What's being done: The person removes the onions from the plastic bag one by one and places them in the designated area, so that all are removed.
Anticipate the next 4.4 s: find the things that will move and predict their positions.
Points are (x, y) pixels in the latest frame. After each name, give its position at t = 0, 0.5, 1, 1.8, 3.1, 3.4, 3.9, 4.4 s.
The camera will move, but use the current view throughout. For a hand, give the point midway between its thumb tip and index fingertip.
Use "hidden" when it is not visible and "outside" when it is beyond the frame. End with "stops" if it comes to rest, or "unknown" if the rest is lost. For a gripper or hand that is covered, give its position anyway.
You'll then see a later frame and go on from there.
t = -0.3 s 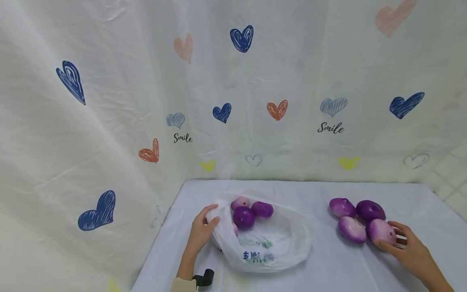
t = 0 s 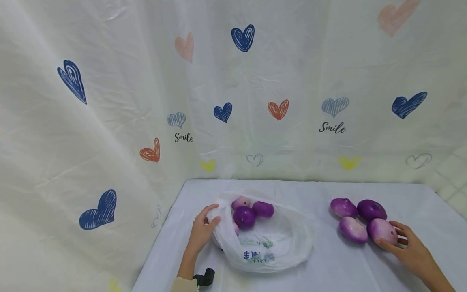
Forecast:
dark purple onion: (244, 217) (244, 217) (244, 217) (244, 217) (244, 217) (245, 217) (245, 221) (253, 222)
right hand: (393, 229) (393, 229) (394, 228) (348, 212) (257, 220) (252, 219) (250, 220) (257, 221)

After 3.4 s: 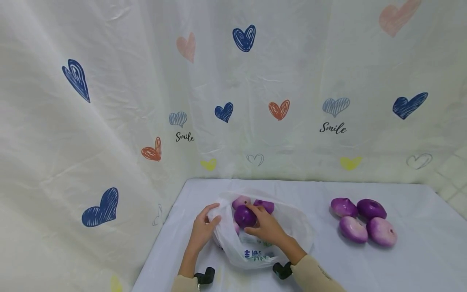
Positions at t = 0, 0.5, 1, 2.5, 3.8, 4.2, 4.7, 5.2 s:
dark purple onion: (245, 217) (245, 220) (253, 221) (319, 209) (376, 192) (394, 198) (405, 208) (408, 219)
right hand: (252, 218) (251, 219) (258, 221) (328, 210) (385, 190) (407, 194) (422, 204) (424, 218)

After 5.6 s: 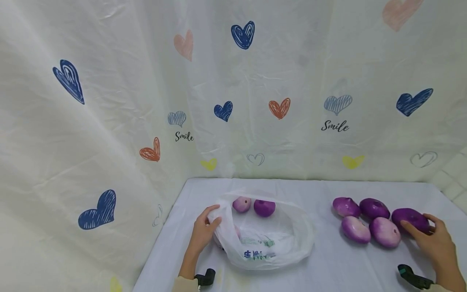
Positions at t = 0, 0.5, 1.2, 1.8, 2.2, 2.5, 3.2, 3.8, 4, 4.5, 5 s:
pale purple onion: (237, 232) (237, 232) (237, 232) (237, 232) (237, 232) (237, 232) (237, 232) (239, 231) (241, 228) (256, 221) (275, 225)
right hand: (427, 220) (426, 221) (432, 214) (372, 182) (293, 206) (264, 229) (241, 234) (238, 232) (242, 230) (262, 222) (282, 227)

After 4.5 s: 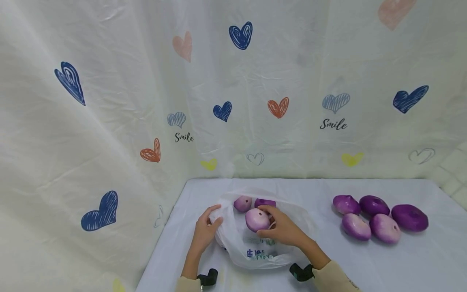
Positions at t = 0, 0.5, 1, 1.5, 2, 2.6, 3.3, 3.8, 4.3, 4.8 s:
pale purple onion: (258, 220) (276, 224) (304, 220) (337, 213) (373, 211) (405, 215) (419, 226) (416, 228) stops
right hand: (264, 221) (283, 225) (312, 221) (347, 214) (383, 212) (419, 212) (435, 225) (431, 227) (429, 230) unknown

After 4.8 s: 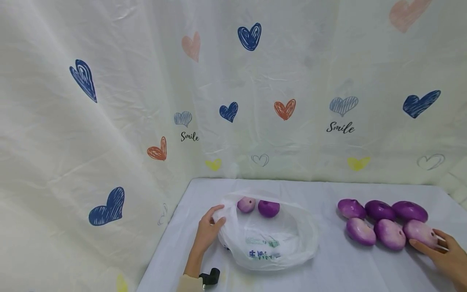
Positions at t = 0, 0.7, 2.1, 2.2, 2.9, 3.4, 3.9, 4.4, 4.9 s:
dark purple onion: (269, 208) (269, 208) (269, 208) (269, 208) (267, 207) (265, 209) (265, 217) (275, 222) (297, 219)

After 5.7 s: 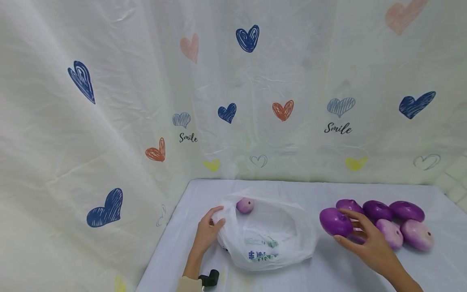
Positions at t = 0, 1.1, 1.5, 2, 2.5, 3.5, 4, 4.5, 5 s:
dark purple onion: (336, 222) (366, 242) (367, 249) (365, 254) stops
right hand: (346, 223) (377, 241) (377, 249) (375, 255) (375, 255) (363, 233) (311, 227) (268, 224) (254, 214)

